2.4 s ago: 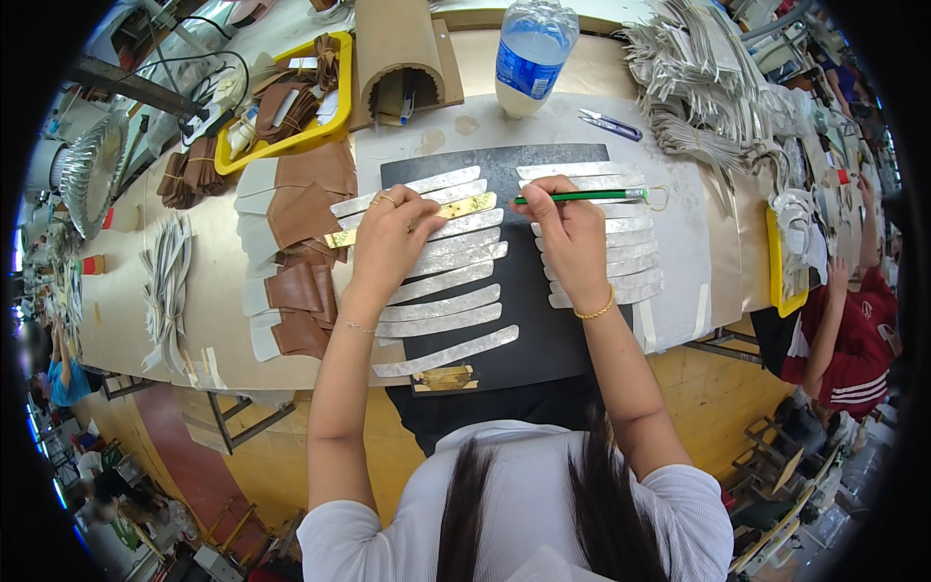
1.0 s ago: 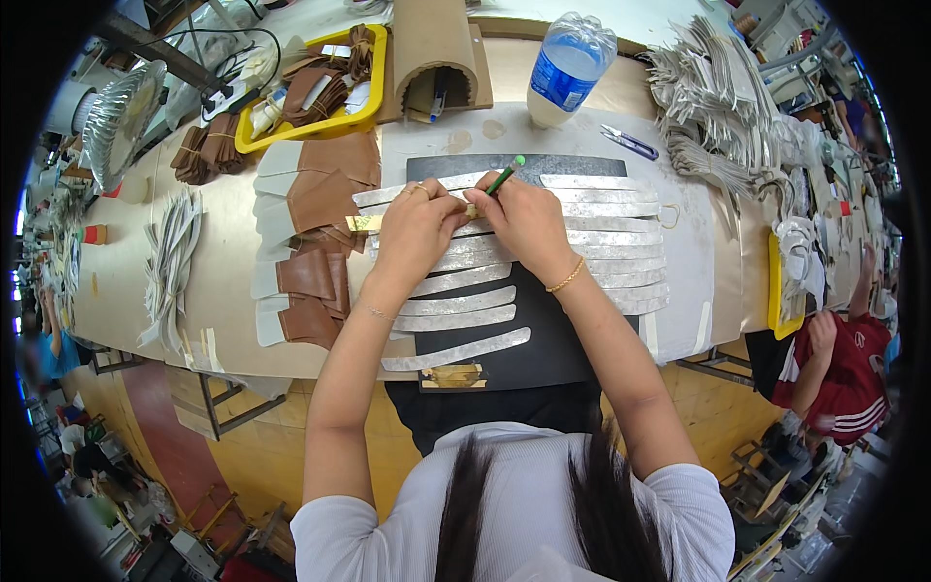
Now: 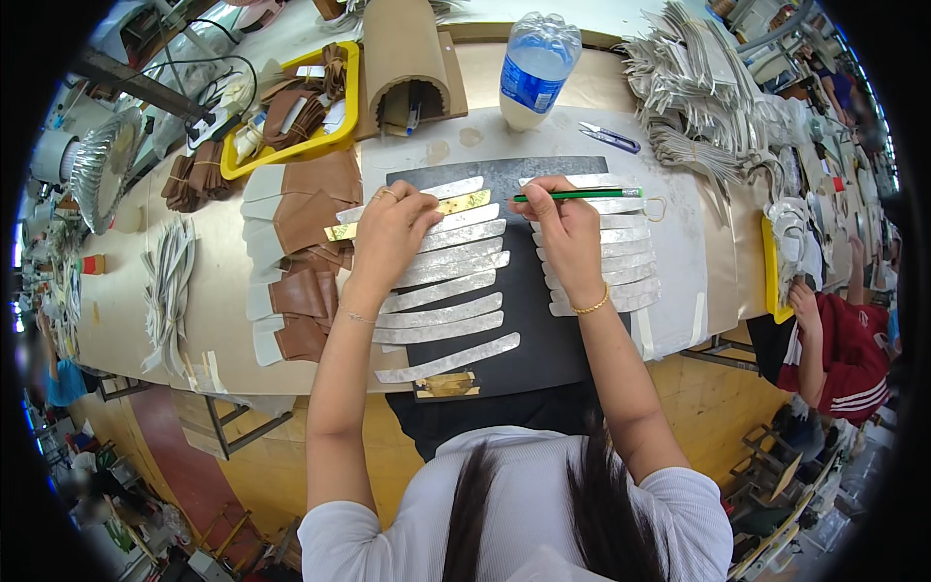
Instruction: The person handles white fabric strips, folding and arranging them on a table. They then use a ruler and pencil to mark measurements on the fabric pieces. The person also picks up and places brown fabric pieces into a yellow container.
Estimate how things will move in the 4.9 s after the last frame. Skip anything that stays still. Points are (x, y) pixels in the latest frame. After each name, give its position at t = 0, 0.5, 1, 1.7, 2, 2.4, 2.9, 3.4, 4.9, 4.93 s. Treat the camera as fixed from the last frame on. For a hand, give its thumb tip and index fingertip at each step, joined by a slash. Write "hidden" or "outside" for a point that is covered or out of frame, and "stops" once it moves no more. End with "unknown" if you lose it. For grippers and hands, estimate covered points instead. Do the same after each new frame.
green pencil: (577, 194) (549, 177) (466, 173) (557, 163) (567, 174) (549, 169) (458, 156) (476, 148) (656, 362) (655, 362)
yellow ruler template: (409, 214) (408, 214) (402, 218) (396, 195) (402, 199) (402, 198) (398, 200) (400, 201) (663, 306) (663, 305)
left hand: (437, 215)/(430, 205) (437, 214)/(432, 203) (437, 212)/(435, 206) (424, 195)/(418, 188) (429, 200)/(423, 190) (431, 200)/(425, 191) (431, 199)/(426, 190) (426, 196)/(422, 185) (458, 371)/(450, 362) (454, 374)/(445, 365)
right hand: (529, 186)/(523, 193) (493, 183)/(495, 187) (437, 189)/(456, 194) (506, 154)/(504, 164) (517, 164)/(512, 174) (498, 167)/(495, 175) (433, 172)/(451, 175) (449, 161)/(454, 160) (640, 325)/(636, 305) (641, 325)/(636, 304)

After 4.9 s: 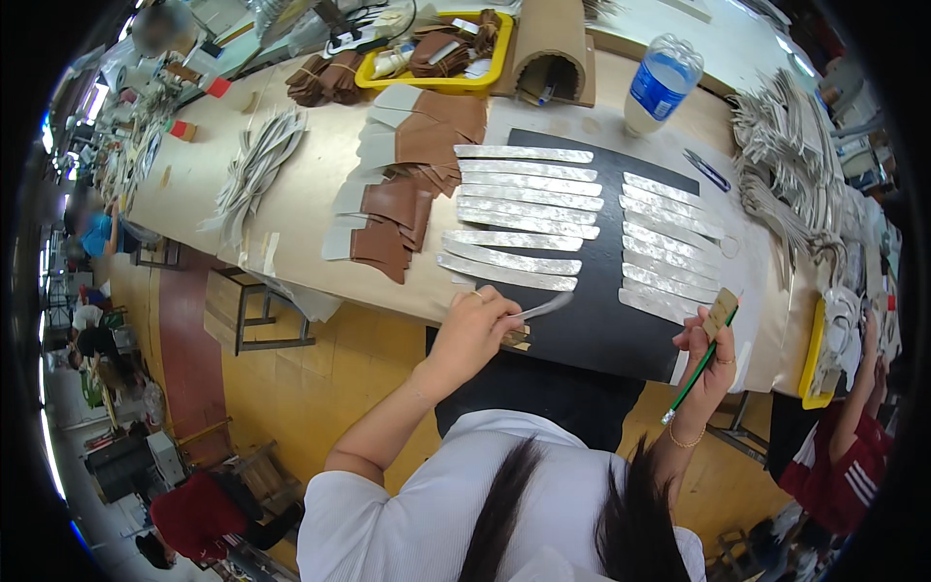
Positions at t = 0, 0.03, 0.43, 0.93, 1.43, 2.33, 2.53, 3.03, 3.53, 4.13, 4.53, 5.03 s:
green pencil: (698, 368) (698, 368) (690, 341) (699, 342) (632, 346) (616, 361) (615, 359) (611, 362) (622, 342) (622, 336) (629, 339) (621, 344)
yellow ruler template: (719, 316) (719, 315) (696, 288) (703, 281) (602, 313) (603, 327) (602, 325) (601, 331) (596, 335) stops
silvery white fabric strip: (516, 316) (509, 316) (307, 225) stops
left hand: (514, 320)/(509, 310) (509, 320)/(504, 310) (304, 214)/(305, 215) (312, 203)/(297, 200) (338, 165)/(315, 148) (444, 115)/(439, 101) (417, 102)/(413, 93) (383, 47)/(381, 42) (474, 43)/(464, 23) (463, 76)/(455, 42) (492, 40)/(478, 24) (447, 27)/(449, 14)
right hand: (694, 327)/(695, 308) (695, 327)/(696, 307) (682, 306)/(681, 287) (691, 307)/(700, 287) (608, 324)/(617, 307) (601, 334)/(603, 330) (601, 333)/(602, 328) (602, 340)/(601, 331) (604, 337)/(602, 328) (608, 344)/(604, 327) (608, 352)/(605, 328) (600, 346)/(600, 335)

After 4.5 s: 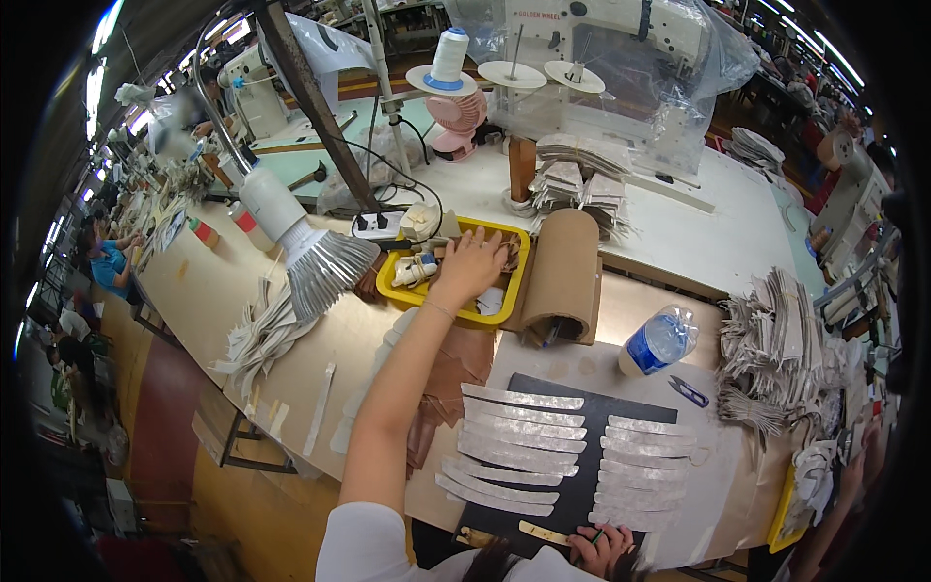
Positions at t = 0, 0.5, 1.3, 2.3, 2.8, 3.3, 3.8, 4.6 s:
green pencil: (595, 541) (588, 543) (585, 541) (579, 542) (580, 543) (597, 538) (618, 527) (595, 546)
yellow ruler template: (567, 540) (566, 540) (564, 542) (562, 543) (567, 541) (570, 535) (587, 523) (577, 533)
left hand: (503, 259)/(492, 234) (463, 239)/(467, 224) (475, 258)/(480, 241) (510, 229)/(481, 225) (480, 256)/(475, 253) (498, 258)/(496, 260) (513, 236)/(513, 234) (483, 236)/(483, 231)
right hand: (576, 550)/(574, 535) (570, 544)/(570, 538) (566, 542)/(564, 538) (564, 542)/(562, 538) (567, 539)/(567, 533) (588, 530)/(581, 529) (598, 525)/(600, 519) (585, 532)/(584, 530)

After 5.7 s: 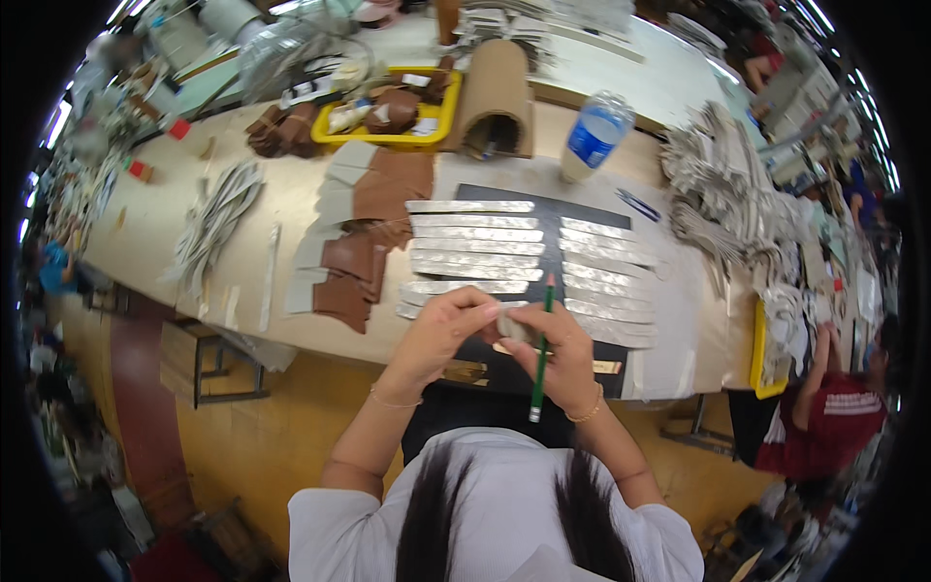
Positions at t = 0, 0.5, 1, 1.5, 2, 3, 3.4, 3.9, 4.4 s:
green pencil: (543, 349) (542, 328) (543, 316) (540, 336) (539, 333) (442, 95) (422, 64) (444, 56) (461, 41)
small pale grey fabric piece: (511, 323) (495, 330) (478, 327) (502, 337) (497, 343) (317, 171) (324, 160) (319, 161) (342, 156)
narrow tied brown fabric bundle: (438, 83) (438, 83) (438, 83) (438, 83) (438, 83) (443, 86) (440, 73) (438, 59) (448, 48)
left hand: (490, 306)/(496, 313) (280, 236)/(273, 236) (293, 221)/(277, 215) (493, 332)/(494, 320) (480, 328)/(471, 326) (312, 129)/(325, 131) (311, 123)/(324, 121) (315, 128)/(322, 131) (346, 111)/(352, 116)
right hand: (504, 345)/(511, 312) (506, 314)/(492, 296) (477, 317)/(488, 302) (511, 312)/(498, 309) (506, 318)/(493, 326) (437, 80)/(446, 80) (423, 78)/(420, 75) (436, 62)/(433, 46) (447, 29)/(450, 24)

